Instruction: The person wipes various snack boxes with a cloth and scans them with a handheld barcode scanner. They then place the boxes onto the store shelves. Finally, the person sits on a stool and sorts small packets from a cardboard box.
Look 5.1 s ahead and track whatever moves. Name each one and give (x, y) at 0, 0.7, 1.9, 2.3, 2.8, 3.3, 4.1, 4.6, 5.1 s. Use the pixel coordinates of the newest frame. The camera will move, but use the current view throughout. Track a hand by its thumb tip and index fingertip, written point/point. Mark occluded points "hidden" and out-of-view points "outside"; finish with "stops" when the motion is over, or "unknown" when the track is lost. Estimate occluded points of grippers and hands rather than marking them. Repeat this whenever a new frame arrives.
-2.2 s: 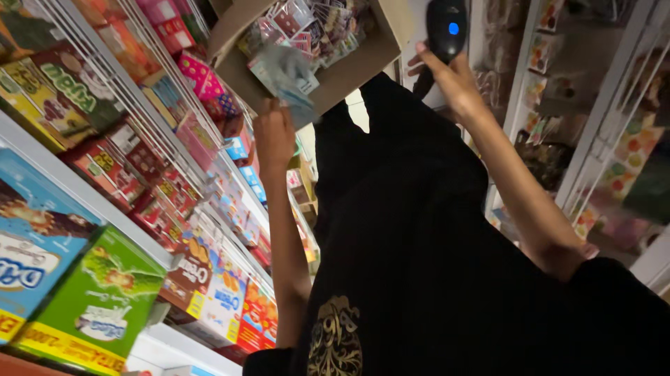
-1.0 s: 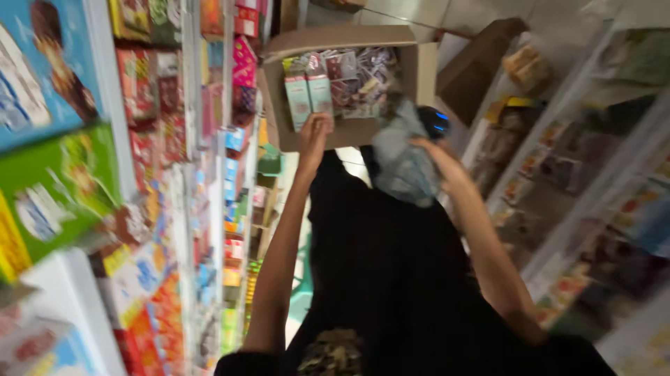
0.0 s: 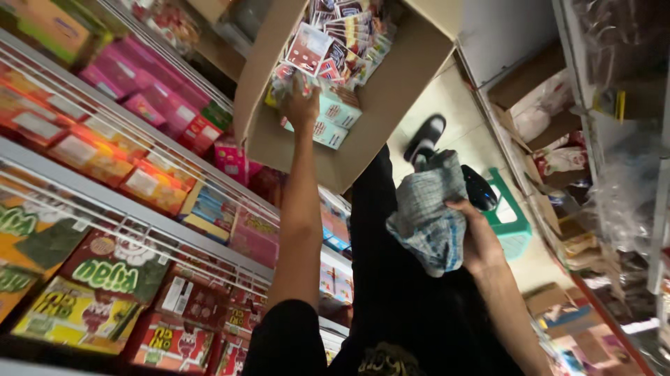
black handheld barcode scanner: (478, 190) (604, 244) outside outside outside outside outside outside outside
blue-grey checked cloth: (430, 213) (545, 253) outside outside outside outside outside outside outside
light blue Chocolatos wafer box: (319, 129) (375, 147) outside outside outside outside outside outside outside
left hand: (320, 87)/(294, 72) (386, 126)/(334, 125) outside outside outside outside outside outside outside
right hand: (451, 203)/(435, 195) (578, 250)/(553, 228) outside outside outside outside outside outside outside

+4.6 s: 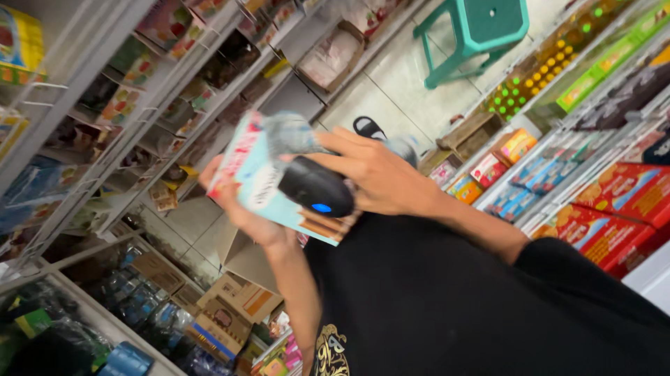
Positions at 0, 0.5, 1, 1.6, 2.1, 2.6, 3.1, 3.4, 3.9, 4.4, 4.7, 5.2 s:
black handheld barcode scanner: (316, 188) (314, 212) (352, 157) (359, 124) (388, 121) (466, 63) outside outside outside outside outside (422, 1)
blue-grey checked cloth: (293, 136) (335, 156) (334, 206) (353, 170) (388, 165) (446, 100) (493, 22) (464, 18) (487, 22) (493, 24) (389, 25) (389, 114)
light blue Chocolatos wafer box: (277, 183) (279, 178) (289, 172) (324, 189) (347, 155) (416, 64) outside (499, 11) (513, 57) outside outside (371, 47)
left hand: (222, 179)/(221, 162) (223, 174)/(226, 163) (246, 167)/(252, 152) (274, 157)/(276, 146) (334, 138)/(307, 115) (452, 113)/(445, 62) (479, 38)/(476, 25) outside (503, 35)/(479, 17) outside outside (396, 85)/(382, 27)
right hand: (333, 193)/(296, 156) (339, 206)/(293, 179) (334, 193)/(327, 173) (345, 159)/(349, 128) (375, 154)/(368, 131) (449, 74)/(422, 68) outside (527, 17)/(510, 6) (563, 65)/(514, 45) outside outside (388, 25)/(387, 0)

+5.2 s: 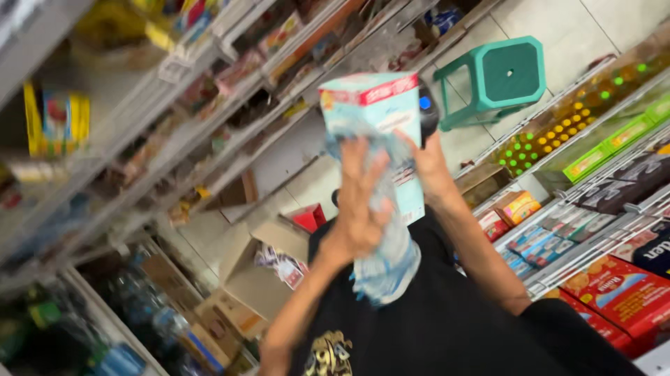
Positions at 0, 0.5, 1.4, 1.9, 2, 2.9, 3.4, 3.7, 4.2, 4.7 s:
black handheld barcode scanner: (427, 111) (401, 147) (371, 170) (352, 184) (349, 188) (353, 188) (360, 180) (348, 171) (386, 171) (382, 163)
blue-grey checked cloth: (381, 225) (338, 265) (312, 266) (302, 251) (288, 255) (295, 266) (291, 263) (304, 282) (299, 255) (306, 271)
light blue Chocolatos wafer box: (379, 141) (362, 178) (333, 200) (302, 193) (304, 196) (307, 197) (312, 200) (305, 210) (340, 215) (326, 220)
left hand: (390, 199)/(383, 151) (347, 257)/(342, 223) (299, 255)/(285, 219) (330, 291)/(317, 268) (314, 293)/(296, 266) (318, 314)/(307, 284) (312, 296)/(296, 261) (324, 264)/(287, 217) (311, 252)/(296, 211) (311, 241)/(296, 210)
right hand: (394, 129)/(398, 101) (390, 158)/(362, 144) (361, 162)/(326, 150) (327, 175)/(291, 179) (328, 179)/(293, 176) (335, 188)/(300, 180) (340, 189)/(313, 176) (330, 206)/(328, 173) (361, 200)/(362, 165) (365, 196)/(372, 175)

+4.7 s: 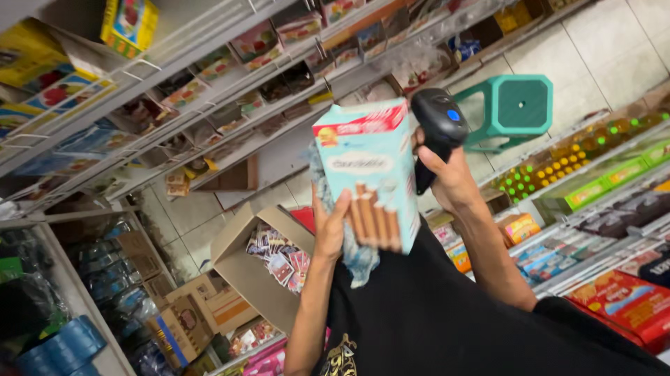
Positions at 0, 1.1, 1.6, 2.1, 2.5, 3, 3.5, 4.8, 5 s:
black handheld barcode scanner: (439, 122) (430, 133) (470, 140) (531, 148) (582, 121) hidden hidden (516, 105) (506, 128)
blue-grey checked cloth: (340, 225) (381, 173) (392, 163) (435, 113) (507, 65) outside (663, 27) (388, 186) (379, 200)
light blue Chocolatos wafer box: (368, 175) (391, 170) (429, 176) (474, 171) (519, 138) (660, 101) (651, 112) (430, 119) (425, 128)
left hand: (353, 192)/(337, 164) (401, 216)/(394, 174) (389, 144)/(370, 107) (414, 100)/(434, 98) (478, 71)/(497, 75) outside (643, 34)/(658, 57) (385, 141)/(406, 141) (398, 174)/(393, 153)
right hand: (418, 151)/(421, 137) (411, 161)/(400, 140) (439, 178)/(441, 138) (515, 164)/(484, 148) (579, 125)/(534, 119) outside/(632, 104) outside/(664, 105) (449, 133)/(482, 112) (440, 146)/(474, 125)

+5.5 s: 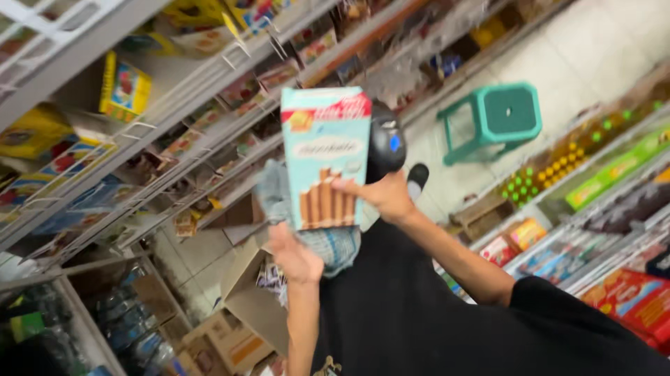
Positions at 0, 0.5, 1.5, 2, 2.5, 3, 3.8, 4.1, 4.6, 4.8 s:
black handheld barcode scanner: (386, 139) (317, 193) (463, 154) (634, 108) outside (509, 114) (363, 178) (337, 197) (346, 232) (362, 236)
blue-grey checked cloth: (314, 228) (286, 263) (360, 139) (572, 40) (581, 71) (415, 124) (365, 249) (299, 272) (300, 281) (301, 273)
light blue Chocolatos wafer box: (326, 157) (262, 222) (426, 174) (586, 80) (631, 18) (419, 83) (297, 215) (288, 228) (253, 262) (258, 249)
left hand: (278, 225)/(297, 189) (229, 281)/(255, 235) (387, 142)/(408, 129) (569, 19)/(571, 45) (612, 65)/(582, 23) (422, 90)/(406, 83) (277, 235)/(291, 209) (278, 263)/(269, 236) (270, 273)/(245, 266) (276, 259)/(244, 258)
right hand: (336, 185)/(344, 154) (287, 250)/(278, 208) (442, 200)/(444, 155) (585, 129)/(615, 97) (621, 60)/(664, 44) (496, 129)/(506, 130) (355, 211)/(348, 189) (325, 245)/(319, 211) (351, 256)/(354, 244) (371, 258)/(376, 248)

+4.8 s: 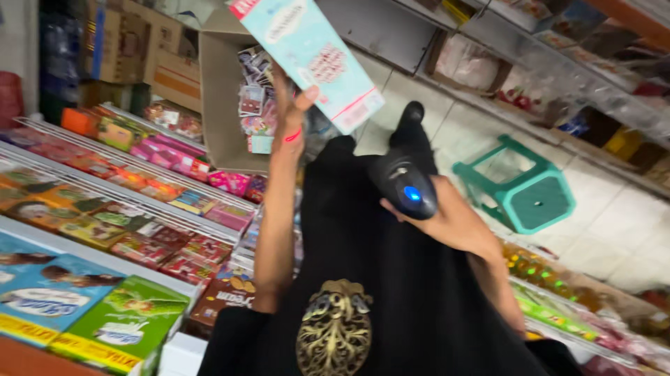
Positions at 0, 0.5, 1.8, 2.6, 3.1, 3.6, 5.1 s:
black handheld barcode scanner: (406, 186) (557, 171) outside (243, 99) (135, 132) (101, 171) outside
blue-grey checked cloth: (314, 127) hidden (481, 82) (238, 191) (276, 205) (271, 242) outside
light blue Chocolatos wafer box: (309, 57) (423, 36) (608, 153) (205, 129) (195, 176) (180, 244) outside
left hand: (316, 93)/(284, 41) (395, 78)/(415, 44) (554, 185)/(579, 59) (256, 177)/(203, 170) (236, 213)/(229, 198) (239, 299)/(222, 257) outside
right hand: (390, 209)/(401, 206) (522, 182)/(535, 185) outside (261, 186)/(159, 77) (208, 198)/(101, 145) (249, 212)/(181, 240) outside

